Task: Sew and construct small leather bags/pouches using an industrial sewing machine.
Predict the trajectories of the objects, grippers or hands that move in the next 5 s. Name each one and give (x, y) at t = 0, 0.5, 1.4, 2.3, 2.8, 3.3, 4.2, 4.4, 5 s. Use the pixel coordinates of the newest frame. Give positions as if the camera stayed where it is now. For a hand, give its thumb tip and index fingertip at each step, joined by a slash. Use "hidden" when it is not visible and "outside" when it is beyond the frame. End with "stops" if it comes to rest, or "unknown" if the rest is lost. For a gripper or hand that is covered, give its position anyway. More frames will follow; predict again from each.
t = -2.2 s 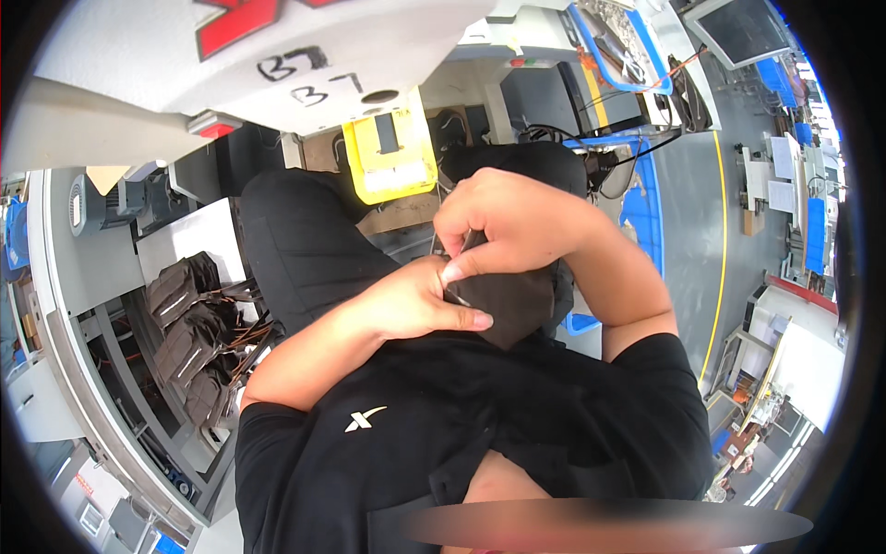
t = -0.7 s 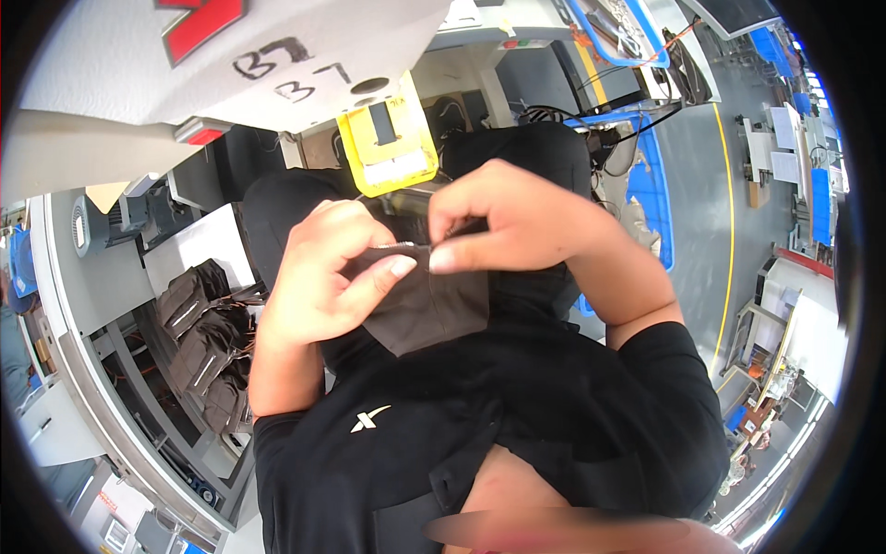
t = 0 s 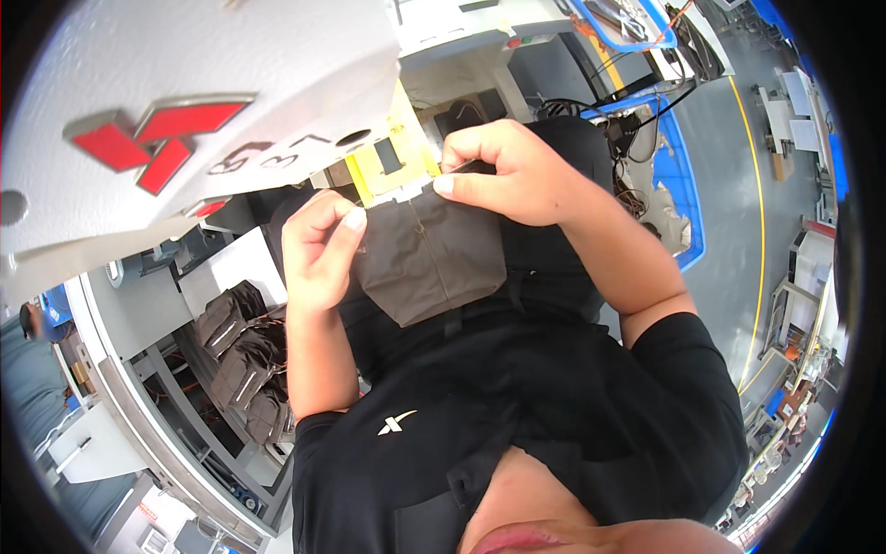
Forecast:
dark brown zippered pouch: (429, 252) (407, 211) (403, 196) (396, 207) hidden hidden (394, 182) stops
left hand: (361, 216)/(357, 234) (324, 170)/(329, 169) (309, 162)/(316, 154) (304, 169)/(304, 155) (303, 181)/(308, 201) (309, 184)/(325, 173) (316, 171)/(319, 162) (341, 195)/(292, 161) (369, 165)/(346, 137)
right hand: (442, 188)/(455, 186) (423, 133)/(437, 141) (412, 118)/(423, 128) (398, 128)/(421, 136) (400, 145)/(410, 149) (401, 152)/(402, 154) (410, 136)/(417, 135) (423, 121)/(452, 113) (410, 128)/(448, 141)

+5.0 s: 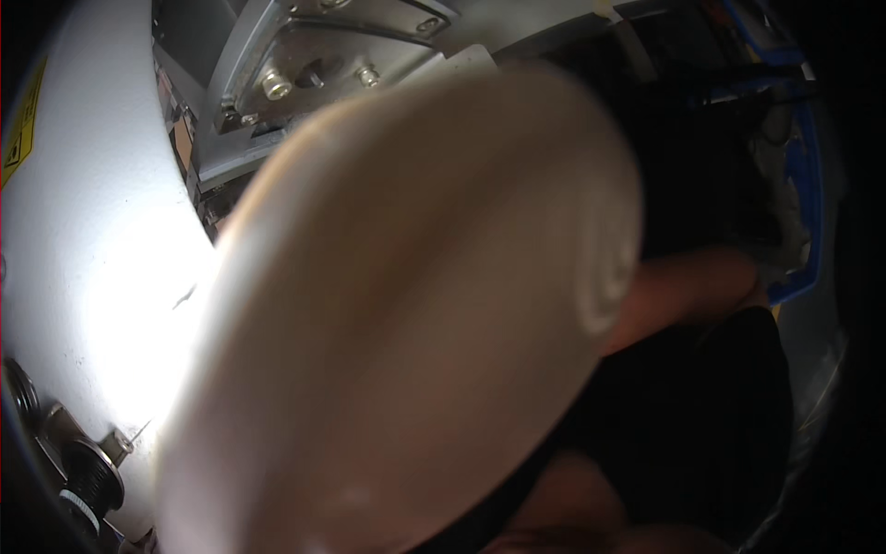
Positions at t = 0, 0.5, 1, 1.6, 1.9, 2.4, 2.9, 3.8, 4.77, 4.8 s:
dark brown zippered pouch: (496, 334) (498, 330) (494, 320) hidden hidden hidden hidden (500, 311) (484, 264) (492, 254)
left hand: (469, 334)/(450, 250) (507, 388)/(495, 316) (495, 372)/(483, 390) (463, 371)/(472, 377) (465, 379)/(463, 384) (487, 375)/(490, 379) (493, 375)/(497, 375) (465, 374)/(454, 373) (380, 247)/(405, 214) (387, 227)/(415, 193)
right hand: (505, 330)/(547, 326) (517, 358)/(550, 353) (512, 362)/(559, 347) (520, 375)/(556, 364) (511, 384)/(540, 375) (495, 316)/(521, 291) (487, 309)/(518, 294) (517, 388)/(553, 373) (516, 211)/(494, 185) (518, 200)/(491, 180)

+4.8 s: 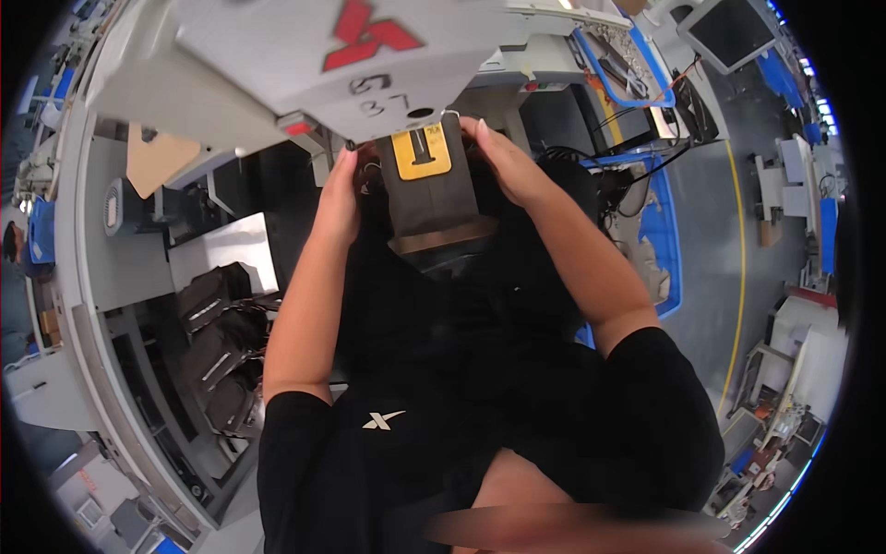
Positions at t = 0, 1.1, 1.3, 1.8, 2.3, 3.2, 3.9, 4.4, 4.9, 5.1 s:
dark brown zippered pouch: (432, 191) (538, 151) (547, 142) (523, 154) (484, 159) (455, 154) (433, 149) (449, 145) (487, 233) (478, 232)
left hand: (348, 150)/(373, 140) (454, 265)/(465, 200) (424, 209)/(439, 185) (407, 189)/(430, 180) (392, 180)/(414, 175) (384, 190)/(405, 188) (375, 185)/(390, 184) (374, 188)/(402, 180) (372, 230)/(380, 213) (355, 199)/(384, 180)
right hand: (476, 126)/(446, 130) (481, 226)/(470, 192) (500, 178)/(488, 162) (513, 182)/(498, 150) (509, 181)/(494, 147) (515, 199)/(499, 171) (494, 194)/(484, 170) (504, 205)/(493, 175) (590, 330)/(600, 307) (573, 209)/(567, 166)

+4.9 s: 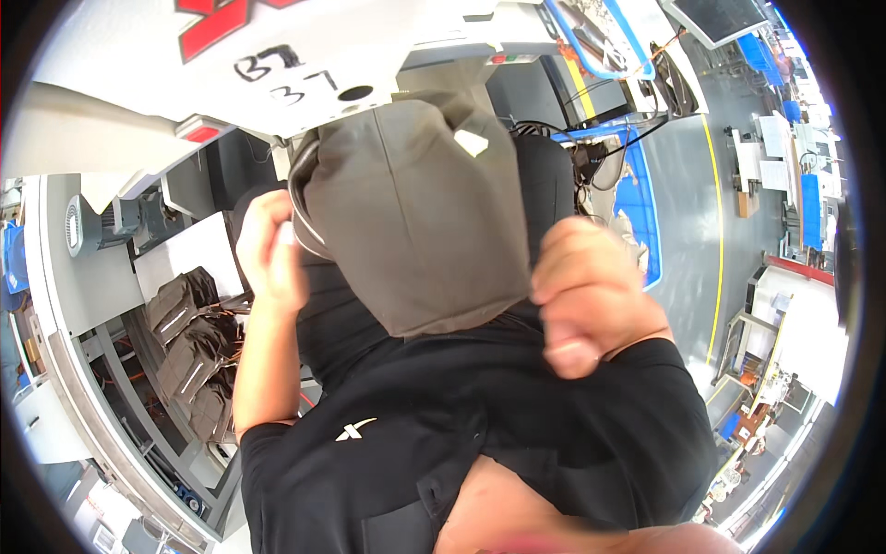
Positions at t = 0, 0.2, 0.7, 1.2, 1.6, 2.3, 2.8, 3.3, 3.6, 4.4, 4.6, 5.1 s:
dark brown zippered pouch: (415, 215) (405, 215) (370, 211) (381, 180) (378, 178) (382, 174) (393, 177) (355, 184) stops
left hand: (282, 227)/(294, 205) (262, 194)/(296, 168) (291, 193)/(311, 156) (311, 182)/(313, 216) (358, 219)/(330, 256) (394, 234)/(388, 218) (344, 134)/(318, 100) (293, 150)/(292, 124) (292, 141)/(292, 125) (345, 121)/(357, 100) (341, 122)/(354, 99) (336, 133)/(342, 115)
right hand: (539, 334)/(552, 302) (503, 177)/(491, 122) (408, 213)/(373, 139) (423, 237)/(446, 233) (412, 201)/(447, 214) (387, 92)/(397, 104) (434, 82)/(434, 96) (390, 61)/(392, 40) (378, 75)/(366, 61) (405, 169)/(393, 150) (399, 169)/(393, 148) (380, 182)/(382, 157)

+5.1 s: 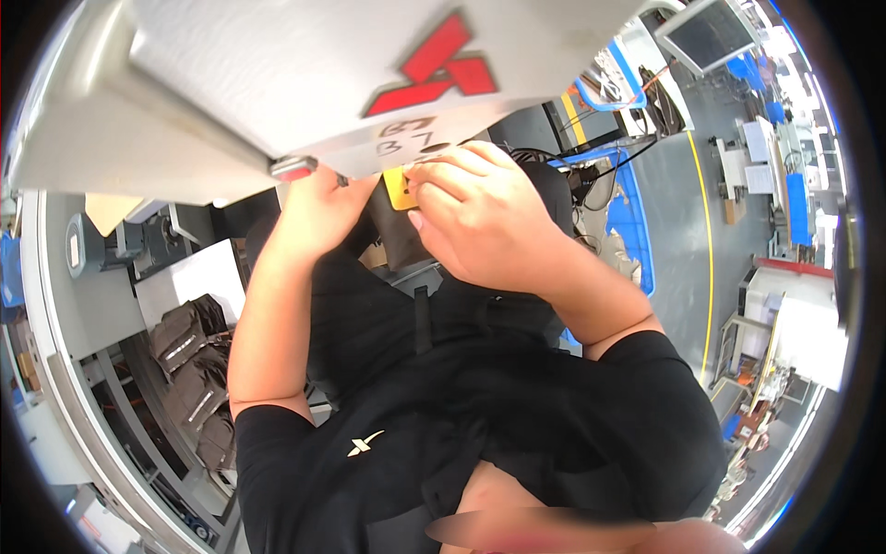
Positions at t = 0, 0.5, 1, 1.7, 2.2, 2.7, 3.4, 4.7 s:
left hand: (367, 167)/(373, 150) (364, 172)/(369, 152) (360, 172)/(366, 156) (339, 167)/(341, 151) (340, 160)/(338, 143) (367, 169)/(375, 147) (356, 176)/(369, 156) (351, 160)/(355, 155)
right hand: (420, 218)/(422, 195) (420, 231)/(419, 202) (418, 237)/(414, 207) (426, 230)/(422, 193) (427, 232)/(423, 194) (427, 226)/(423, 191) (420, 234)/(412, 198) (428, 208)/(423, 164)

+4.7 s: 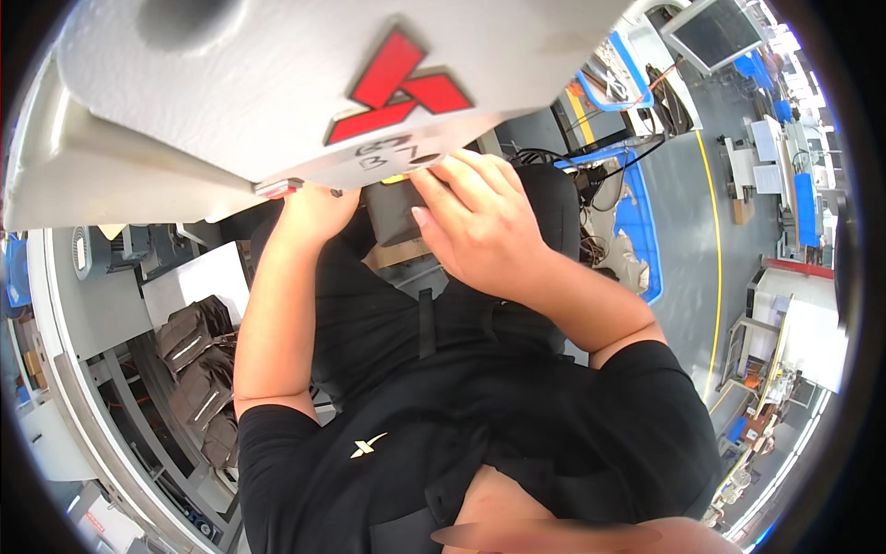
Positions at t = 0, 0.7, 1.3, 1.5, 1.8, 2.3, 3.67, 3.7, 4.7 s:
dark brown zippered pouch: (395, 211) (428, 228) (455, 263) (455, 303) (453, 319) (453, 332) (410, 321) (398, 329) (350, 392)
black leather tab with metal D-ring: hidden hidden (419, 235) (427, 267) (441, 285) (453, 294) hidden hidden hidden
thread snips on orange cord: hidden (601, 72) (601, 72) (578, 55) (541, 114) (484, 211) hidden hidden hidden
left hand: (352, 164)/(356, 159) (418, 282)/(394, 241) (445, 332)/(440, 301) (453, 366)/(451, 338) (466, 377)/(465, 355) (476, 381)/(478, 366) (387, 358)/(358, 342) (370, 366)/(340, 353) (279, 404)/(275, 330)
right hand: (426, 214)/(420, 170) (436, 233)/(465, 242) (526, 68)/(533, 67) (544, 63)/(544, 61) (545, 117)/(520, 97) (478, 231)/(435, 228) (429, 333)/(423, 309) (434, 325)/(427, 304) (414, 434)/(421, 430)

